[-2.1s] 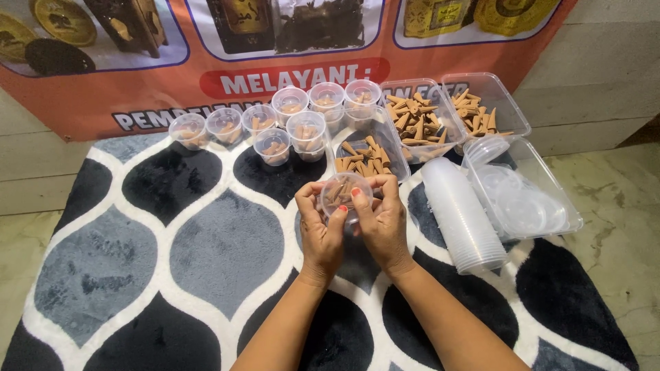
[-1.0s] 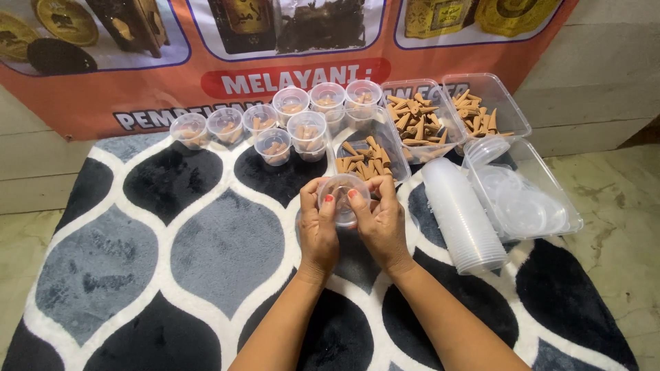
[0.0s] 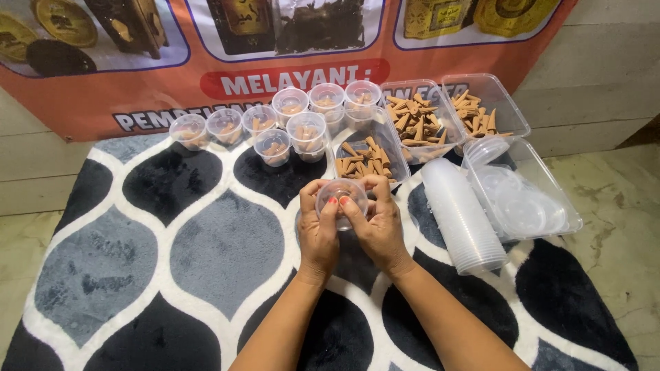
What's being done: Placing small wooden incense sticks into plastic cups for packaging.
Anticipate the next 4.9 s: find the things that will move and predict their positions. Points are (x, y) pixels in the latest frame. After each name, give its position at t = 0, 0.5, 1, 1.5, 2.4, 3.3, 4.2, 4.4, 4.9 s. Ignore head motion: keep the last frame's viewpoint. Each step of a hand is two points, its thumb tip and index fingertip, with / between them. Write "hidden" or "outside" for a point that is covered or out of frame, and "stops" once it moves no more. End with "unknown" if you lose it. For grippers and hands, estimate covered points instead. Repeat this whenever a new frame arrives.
lidded clear plastic cup of incense cones: (341, 202) (344, 202) (348, 196) (348, 200) (347, 203) (229, 170) (239, 117) (243, 116) (256, 109)
left hand: (330, 201)/(326, 186) (330, 200)/(328, 185) (344, 208)/(326, 187) (332, 201)/(330, 187) (328, 198)/(332, 188) (218, 176)/(210, 183) (232, 116)/(225, 132) (229, 117)/(227, 131) (208, 133)/(218, 123)
right hand: (345, 202)/(355, 186) (342, 198)/(352, 179) (357, 189)/(364, 187) (352, 191)/(358, 182) (353, 191)/(352, 183) (350, 191)/(350, 191) (340, 197)/(342, 201) stops

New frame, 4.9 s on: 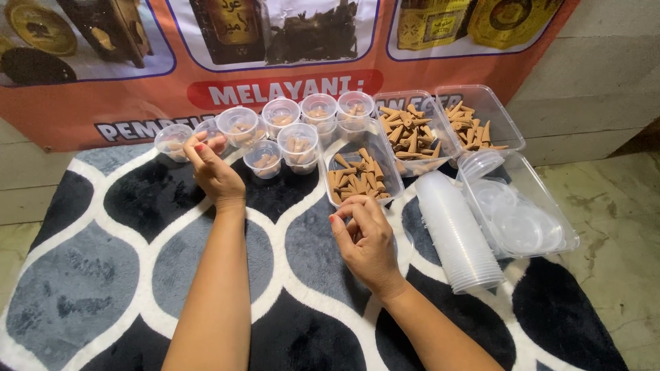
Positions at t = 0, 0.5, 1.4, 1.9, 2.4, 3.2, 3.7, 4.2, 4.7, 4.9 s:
open clear plastic cup: hidden hidden hidden hidden hidden (371, 203) (304, 204) (305, 208) stops
left hand: (195, 147)/(207, 136) (199, 147)/(209, 127) (203, 146)/(216, 126) (259, 132)/(265, 139) (475, 279)/(470, 287) (351, 214)/(344, 224) (283, 202)/(291, 192) (283, 201)/(296, 188) (325, 227)/(299, 189) (322, 231)/(300, 192)
right hand: (333, 216)/(334, 221) (331, 218)/(332, 224) (318, 230)/(322, 236) (300, 256)/(307, 259) (302, 255)/(311, 254) (303, 262)/(315, 260) (366, 180)/(360, 188) (357, 183)/(349, 195) (360, 173)/(351, 179) (355, 168)/(331, 173)

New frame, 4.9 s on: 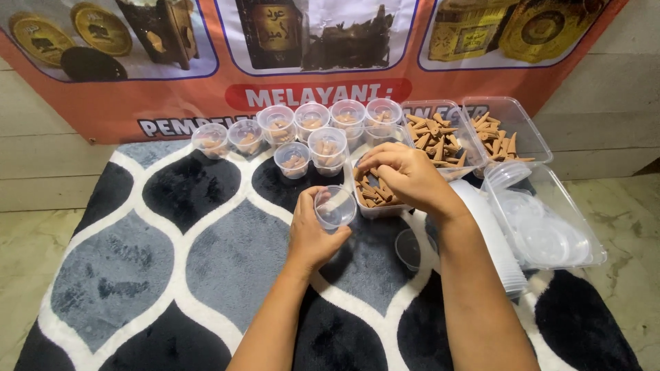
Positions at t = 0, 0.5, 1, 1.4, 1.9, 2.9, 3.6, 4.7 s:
brown incense cone: (367, 173) (351, 195) (337, 215) (336, 213) (335, 213) (334, 214) (335, 212) hidden
brown incense cone: hidden hidden hidden hidden (367, 186) (335, 204) (335, 204) hidden
left hand: (345, 231)/(326, 191) (356, 234)/(331, 196) (348, 234)/(329, 194) (348, 231)/(328, 193) (347, 231)/(329, 192) (349, 228)/(328, 190) (346, 230)/(327, 190) (356, 223)/(330, 190)
right hand: (382, 171)/(359, 175) (338, 214)/(338, 221) (370, 179)/(376, 199) (368, 180)/(377, 199) (368, 176)/(374, 198) (351, 175)/(360, 196) (373, 172)/(389, 204) (331, 196)/(350, 220)

